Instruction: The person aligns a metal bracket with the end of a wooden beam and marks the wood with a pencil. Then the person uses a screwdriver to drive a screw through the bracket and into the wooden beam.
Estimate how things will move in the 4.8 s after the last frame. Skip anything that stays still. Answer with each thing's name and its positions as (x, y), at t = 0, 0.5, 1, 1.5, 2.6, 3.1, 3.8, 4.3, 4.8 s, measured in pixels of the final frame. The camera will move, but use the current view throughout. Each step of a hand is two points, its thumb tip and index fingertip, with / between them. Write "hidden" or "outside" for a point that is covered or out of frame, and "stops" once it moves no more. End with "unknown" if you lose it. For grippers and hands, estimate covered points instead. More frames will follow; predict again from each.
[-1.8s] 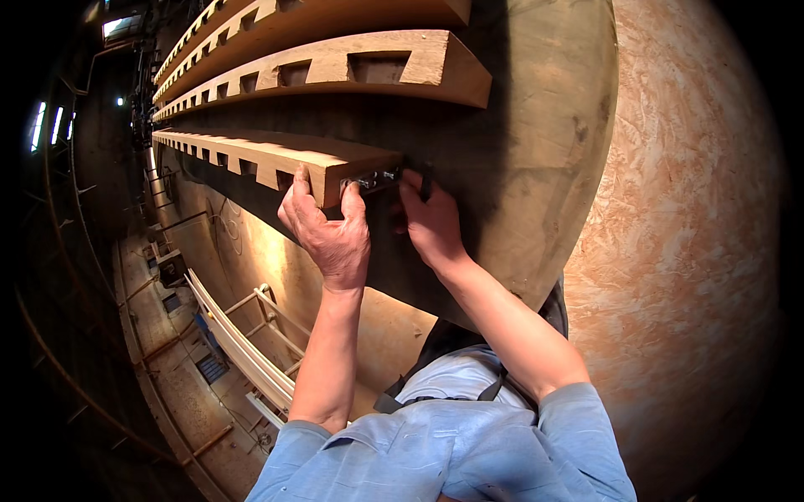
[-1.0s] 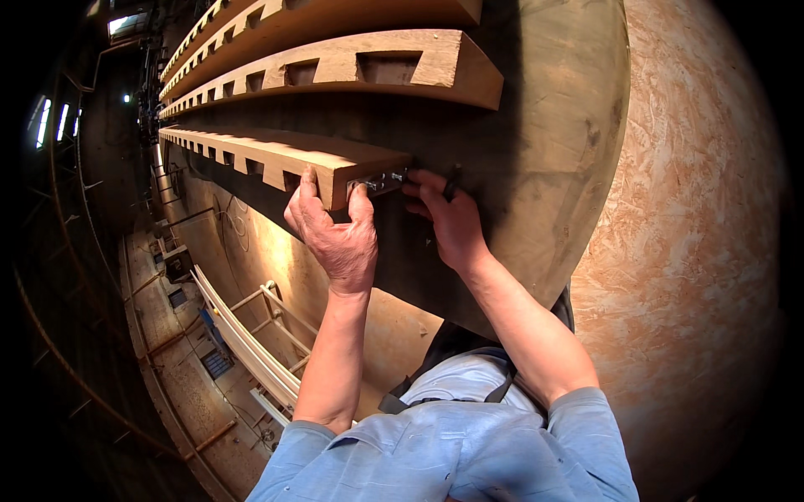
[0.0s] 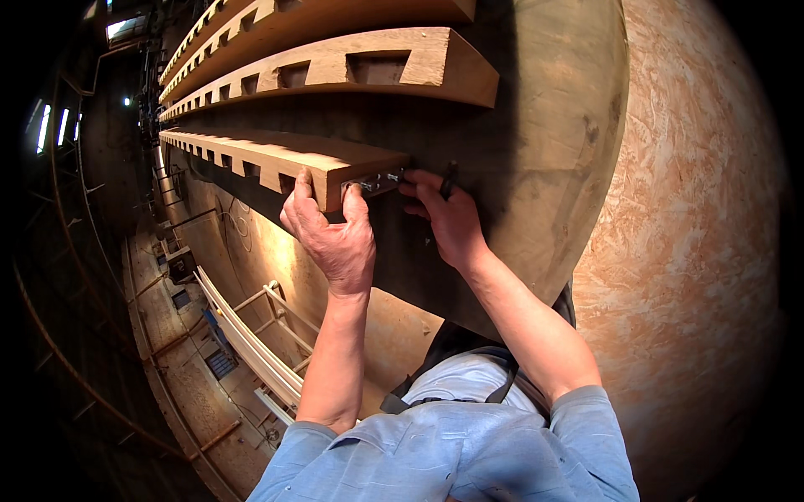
dark pencil: (446, 187) (444, 187) (444, 187) (478, 194) (446, 204) (440, 207) (437, 208) (438, 210) (433, 185)
right hand: (421, 184)/(409, 175) (420, 183)/(408, 174) (419, 184)/(406, 176) (451, 173)/(435, 193) (462, 194)/(431, 194) (455, 200)/(425, 201) (453, 202)/(420, 205) (451, 203)/(427, 208) (411, 183)/(404, 182)

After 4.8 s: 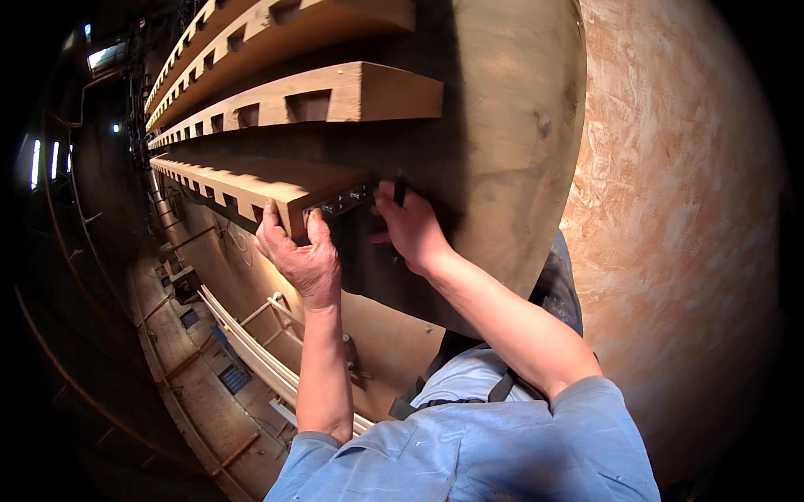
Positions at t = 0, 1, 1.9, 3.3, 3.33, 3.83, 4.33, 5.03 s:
metal bracket plate with holes and studs: (342, 202) (358, 256) (407, 118) (402, 123) (401, 123) (401, 123) (401, 122) (403, 114)
dark pencil: (400, 196) (427, 249) (466, 135) (449, 127) (449, 127) (449, 128) (446, 129) (482, 140)
left hand: (314, 214)/(272, 200) (330, 251)/(302, 233) (374, 126)/(361, 118) (364, 131)/(309, 106) stops
right hand: (377, 197)/(372, 195) (400, 254)/(394, 255) (440, 120)/(428, 118) (432, 135)/(428, 120) (432, 135)/(428, 120) (433, 134)/(429, 121) (432, 136)/(429, 124) (457, 100)/(449, 128)

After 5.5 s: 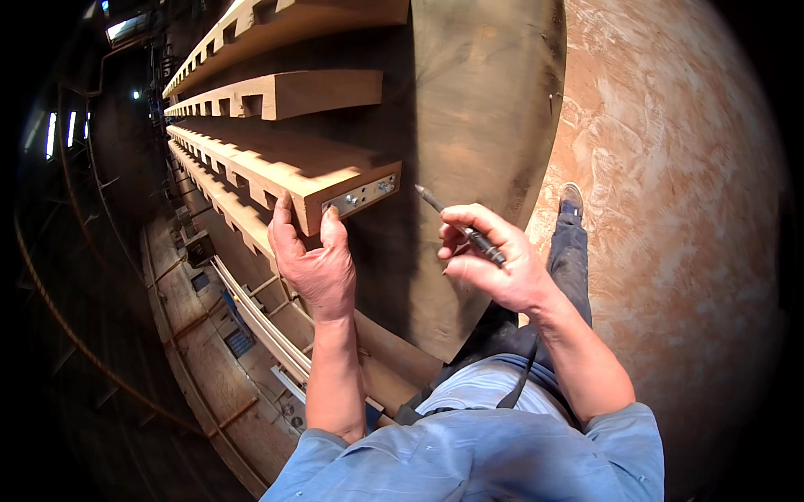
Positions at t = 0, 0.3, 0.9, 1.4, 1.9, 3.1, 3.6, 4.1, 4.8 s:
metal bracket plate with holes and studs: (362, 196) (360, 197) (361, 197) (362, 198) (360, 198) (360, 200) (374, 207) (350, 132) (317, 116)
dark pencil: (461, 226) (441, 211) (424, 201) (421, 201) (420, 199) (410, 172) (446, 178) (433, 115) (330, 133)
left hand: (329, 212)/(286, 191) (329, 210)/(287, 190) (327, 211)/(284, 192) (327, 212)/(285, 192) (325, 211)/(284, 193) (328, 215)/(288, 195) (329, 220)/(293, 192) (299, 138)/(300, 136) (286, 126)/(290, 121)
right hand: (444, 270)/(440, 220) (441, 249)/(435, 224) (445, 223)/(446, 218) (441, 223)/(443, 216) (438, 217)/(440, 217) (401, 192)/(400, 174) (418, 187)/(409, 182) (402, 117)/(394, 110) (338, 145)/(339, 103)

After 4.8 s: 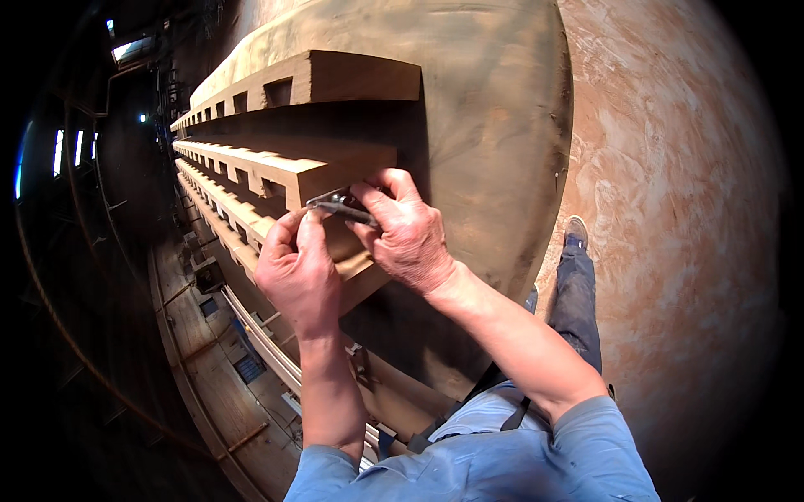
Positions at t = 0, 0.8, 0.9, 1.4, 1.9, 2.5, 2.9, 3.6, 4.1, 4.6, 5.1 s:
metal bracket plate with holes and studs: (339, 198) (352, 190) (351, 189) (343, 187) (344, 185) (356, 184) stops
dark pencil: (352, 213) (355, 199) (353, 198) (342, 194) (341, 192) (399, 171) (403, 168) (404, 167) (417, 187) (415, 188) (411, 184)
left hand: (311, 212)/(313, 205) (326, 214)/(265, 188) (332, 211)/(267, 183) (323, 207)/(274, 179) (318, 206)/(277, 173) (324, 200)/(278, 172) (324, 201)/(278, 173) (320, 200)/(277, 171) (321, 201)/(283, 165) stops
right hand: (359, 223)/(359, 185) (371, 202)/(364, 178) (369, 200)/(363, 178) (363, 196)/(355, 175) (364, 194)/(354, 174) (391, 186)/(392, 175) (392, 185)/(393, 171) (392, 186)/(393, 180) (422, 201)/(428, 206) (425, 203)/(436, 211) (431, 209)/(434, 210)

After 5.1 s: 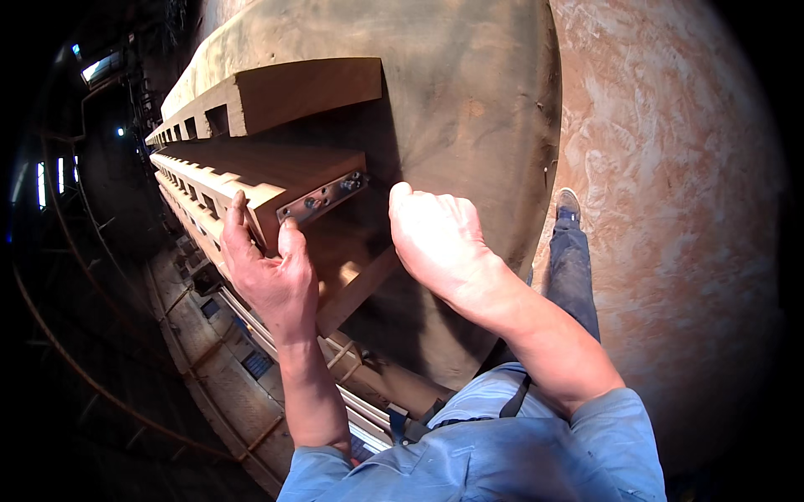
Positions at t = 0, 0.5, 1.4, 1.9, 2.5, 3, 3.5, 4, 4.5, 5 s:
metal bracket plate with holes and studs: (323, 198) (320, 197) (324, 203) (324, 206) (324, 208) (324, 207) (325, 200) (320, 209) (325, 220) (333, 135)
dark pencil: (384, 188) (386, 180) hidden hidden hidden hidden (387, 173) (392, 175) (425, 192) (435, 98)
left hand: (283, 222)/(239, 190) (290, 211)/(245, 183) (292, 233)/(247, 200) (288, 239)/(245, 207) (290, 239)/(244, 209) (284, 237)/(242, 210) (288, 233)/(243, 199) (285, 238)/(249, 198) (280, 235)/(254, 200) (276, 154)/(272, 156)
right hand: (410, 214)/(413, 213) (419, 209)/(418, 203) (418, 183)/(423, 177) (412, 184)/(416, 175) (413, 184)/(417, 176) (404, 184)/(411, 179) (393, 194)/(403, 188) (371, 195)/(370, 181) (384, 217)/(368, 212) (385, 115)/(376, 103)

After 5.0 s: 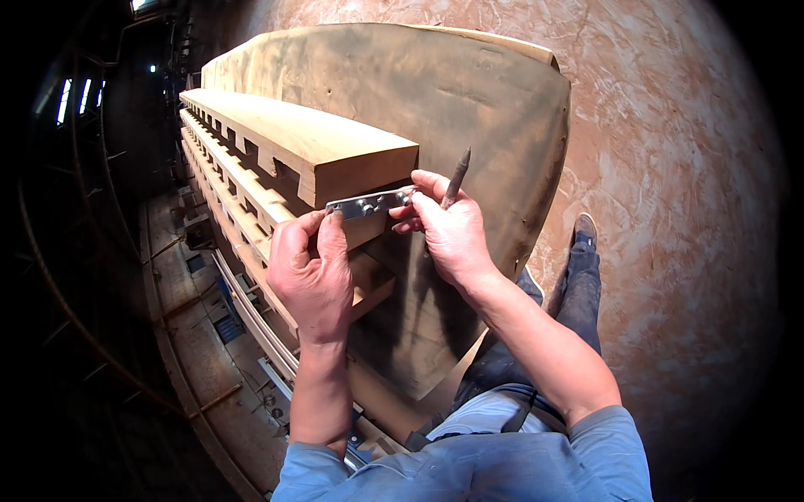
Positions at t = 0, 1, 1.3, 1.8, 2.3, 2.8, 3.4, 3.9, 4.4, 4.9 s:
metal bracket plate with holes and studs: (372, 203) (371, 182) stops
dark pencil: (454, 184) (396, 189) (411, 194) (427, 188) (446, 190) (437, 192) (429, 167) stops
left hand: (332, 217)/(327, 215) (341, 196)/(296, 173) (339, 192)/(298, 174) (340, 192)/(298, 175) (341, 191)/(299, 173) (335, 190)/(295, 171) stops
right hand: (412, 191)/(408, 173) (401, 189)/(405, 155) (401, 195)/(410, 158) (404, 193)/(404, 165) (421, 192)/(425, 191) (446, 205)/(459, 215) (457, 175)/(461, 168) stops

